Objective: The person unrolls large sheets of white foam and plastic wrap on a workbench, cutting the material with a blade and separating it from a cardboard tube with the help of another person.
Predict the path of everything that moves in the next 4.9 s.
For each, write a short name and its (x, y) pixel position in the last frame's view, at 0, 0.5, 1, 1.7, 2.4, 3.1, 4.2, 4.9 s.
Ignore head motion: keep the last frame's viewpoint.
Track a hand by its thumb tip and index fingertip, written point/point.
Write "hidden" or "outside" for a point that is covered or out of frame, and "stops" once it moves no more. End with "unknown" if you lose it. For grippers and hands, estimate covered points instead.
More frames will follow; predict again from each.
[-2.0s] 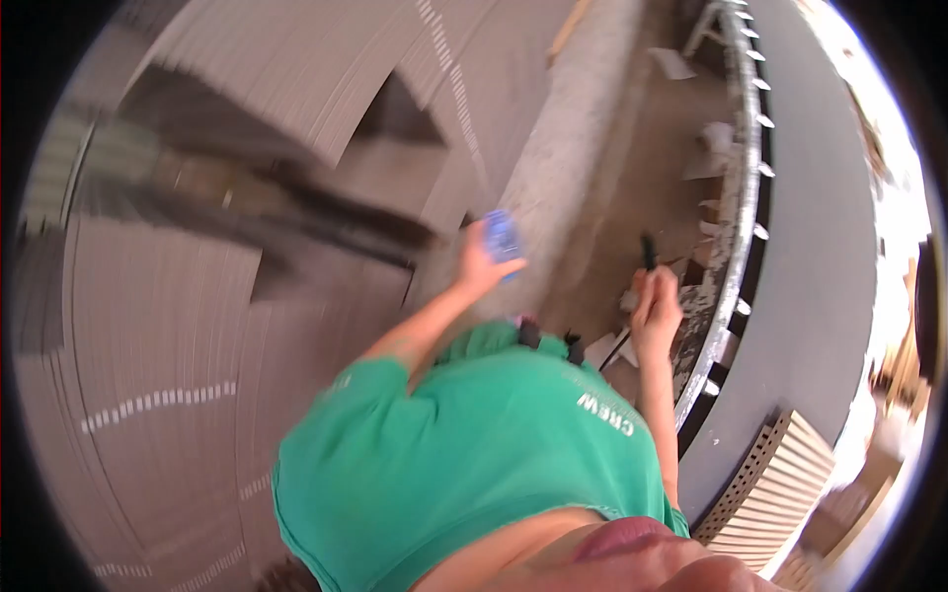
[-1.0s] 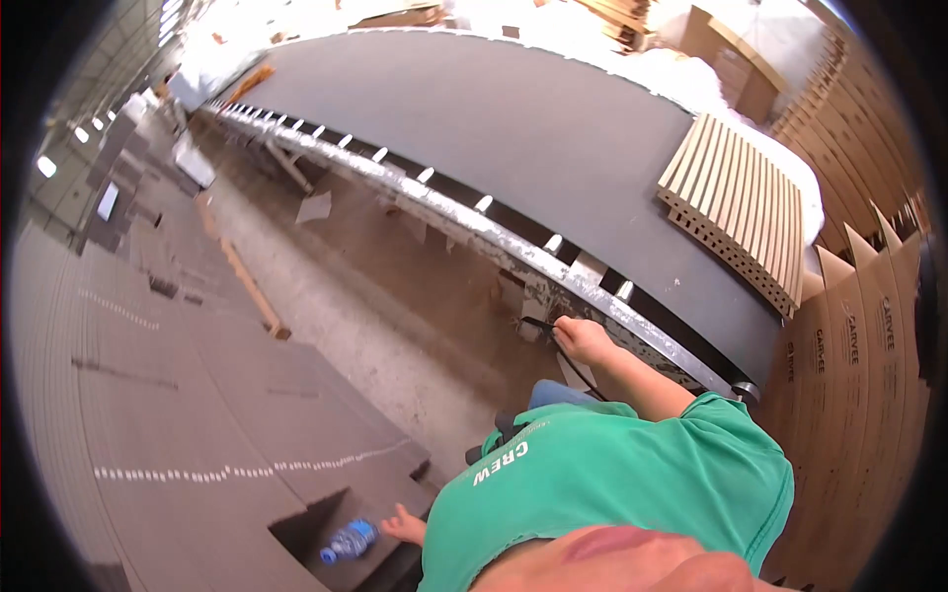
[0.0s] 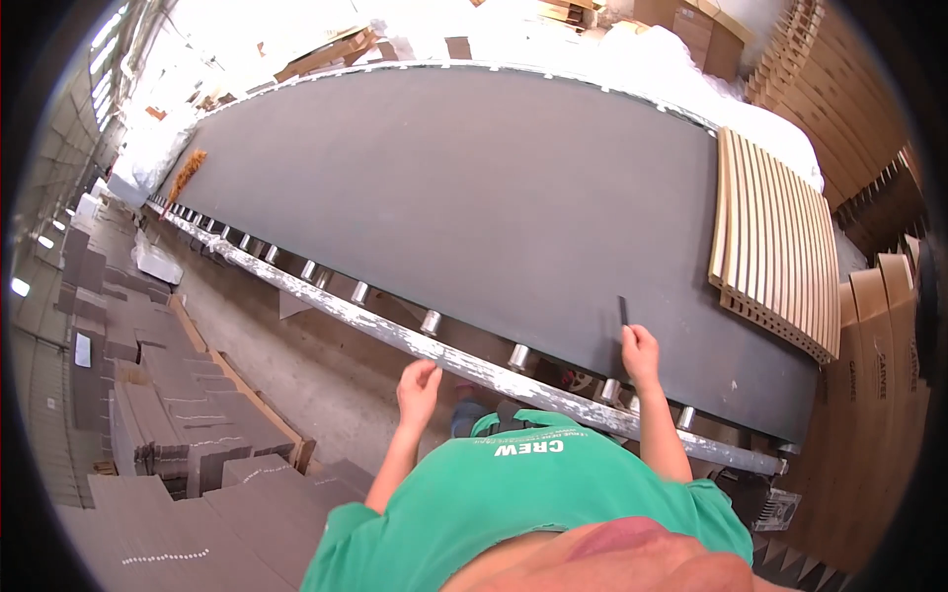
black cutting blade: (624, 314) (578, 306) (527, 221) (593, 273) (611, 279) (590, 285) (598, 290) (597, 289)
left hand: (438, 371)/(433, 365) (428, 282)/(420, 255) (423, 280)/(413, 256) (432, 296)/(413, 251) (420, 301)/(414, 261) (382, 225)/(375, 210) (374, 228)/(364, 215) (372, 229)/(364, 215)
right hand: (627, 327)/(626, 333) (587, 312)/(584, 329) (535, 230)/(536, 244) (599, 281)/(593, 289) (612, 281)/(613, 294) (587, 293)/(594, 305) stops

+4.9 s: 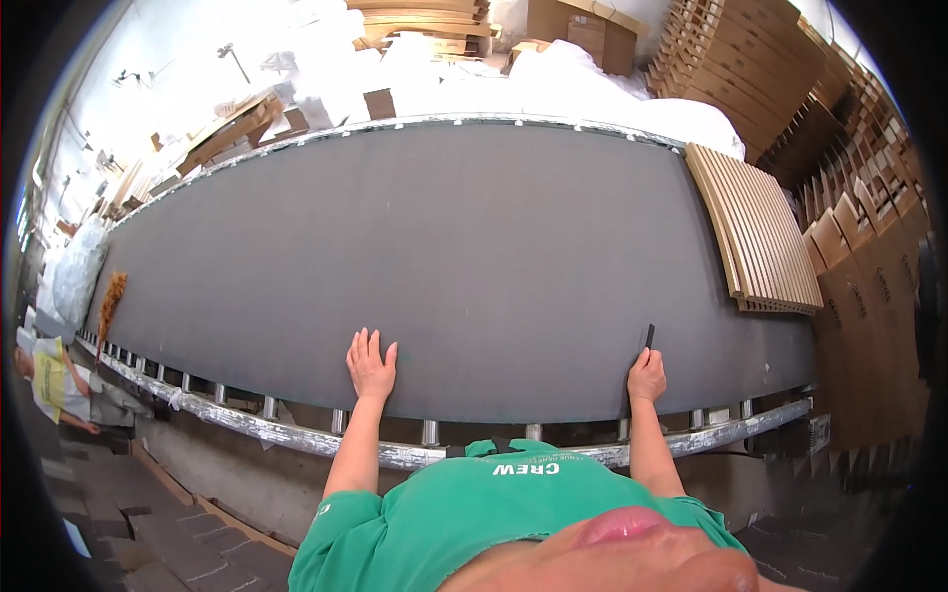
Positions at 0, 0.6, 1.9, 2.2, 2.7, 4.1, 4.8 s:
left hand: (393, 347)/(375, 332) (393, 347)/(372, 330) (454, 322)/(443, 307) (453, 327)/(442, 313) stops

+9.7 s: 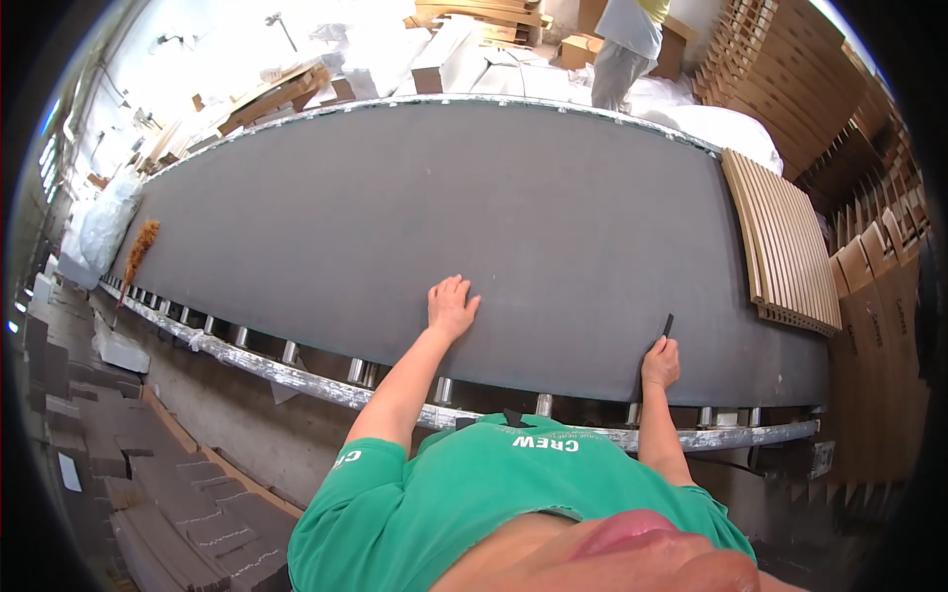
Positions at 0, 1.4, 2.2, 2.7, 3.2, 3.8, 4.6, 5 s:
black cutting blade: (668, 327) (879, 314) (842, 368) (879, 299) (829, 272) (786, 438) (798, 163) (797, 185)
white foam roll on cardboard tube: hidden (600, 264) (600, 264) (621, 265) (581, 259) (572, 286) (565, 259) (547, 261)
left hand: (476, 299)/(466, 282) (428, 233)/(396, 201) (543, 307)/(548, 286) (618, 163)/(622, 139) (611, 194)/(606, 156) (520, 88)/(515, 65) (538, 185)/(529, 148) (525, 204)/(517, 161)
right hand: (663, 336)/(665, 346) (888, 330)/(880, 314) (839, 376)/(831, 372) (877, 301)/(870, 307) (828, 279)/(825, 287) (784, 445)/(779, 439) (800, 169)/(805, 176) (742, 208)/(746, 221)

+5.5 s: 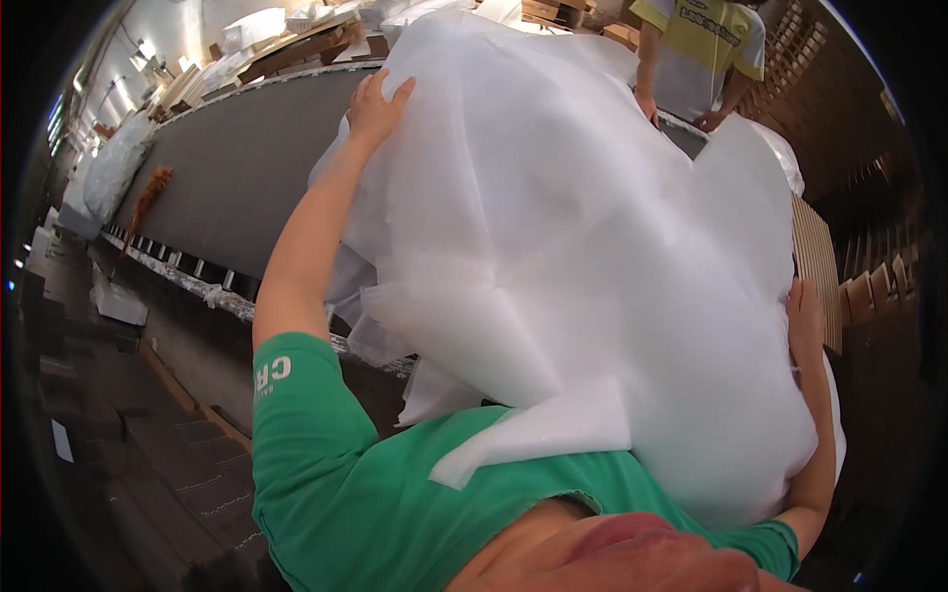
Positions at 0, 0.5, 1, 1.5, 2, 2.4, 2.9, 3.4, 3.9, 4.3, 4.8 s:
black cutting blade: (822, 272) (803, 348) (797, 327) (800, 221) (480, 72) (251, 175) (272, 182) (304, 192) (337, 171) (315, 144) (286, 177)
white foam roll on cardboard tube: (578, 266) (565, 250) (554, 299) (535, 273) (500, 262) (481, 247) (473, 246) (480, 246) (486, 240) (502, 239) (460, 237)
left hand: (409, 83)/(387, 71) (354, 38)/(355, 51) (272, 154)/(294, 158) (255, 179)/(273, 201) (268, 198)/(287, 200) (283, 221)/(291, 216) (290, 211)/(299, 214) (298, 216)/(308, 220) (293, 217)/(306, 220) (259, 206)/(252, 196) (334, 244)/(322, 205)
right hand: (794, 282)/(797, 299) (798, 379)/(790, 394) (800, 361)/(791, 376) (796, 254)/(794, 242) (523, 108)/(517, 110) (257, 177)/(258, 169) (284, 178)/(276, 177) (320, 185)/(316, 189) (341, 162)/(343, 165) (326, 142)/(330, 144) (297, 173)/(311, 173)

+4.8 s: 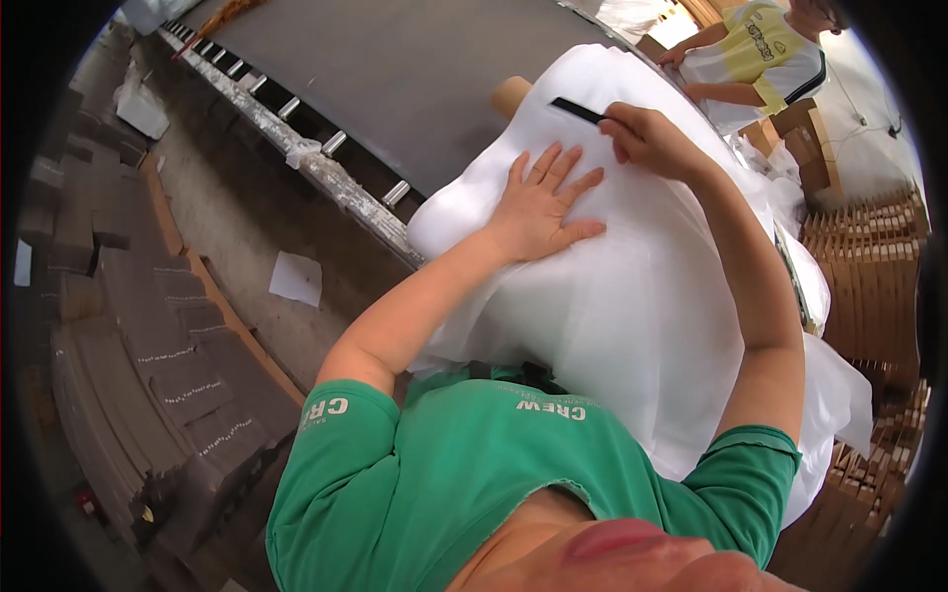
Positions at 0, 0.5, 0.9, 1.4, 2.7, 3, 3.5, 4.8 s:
black cutting blade: (581, 112) (538, 98) (526, 108) (563, 121) (740, 318) (749, 314) (758, 378) (787, 454)
white foam roll on cardboard tube: (622, 252) (615, 242) (645, 254) (642, 259) (686, 337) (717, 356) (703, 398) (739, 450)
left hand: (598, 230)/(599, 175) (596, 231)/(593, 177) (588, 223)/(581, 180) (592, 211)/(579, 179) (606, 194)/(606, 171) (720, 414)/(740, 394) (696, 380)/(716, 358) (720, 461)/(745, 444)
right hand: (606, 125)/(613, 136) (563, 114)/(552, 99) (560, 126)/(550, 126) (602, 142)/(581, 136) (757, 342)/(745, 330) (759, 334)/(747, 324) (771, 393)/(763, 377) (796, 468)/(793, 456)

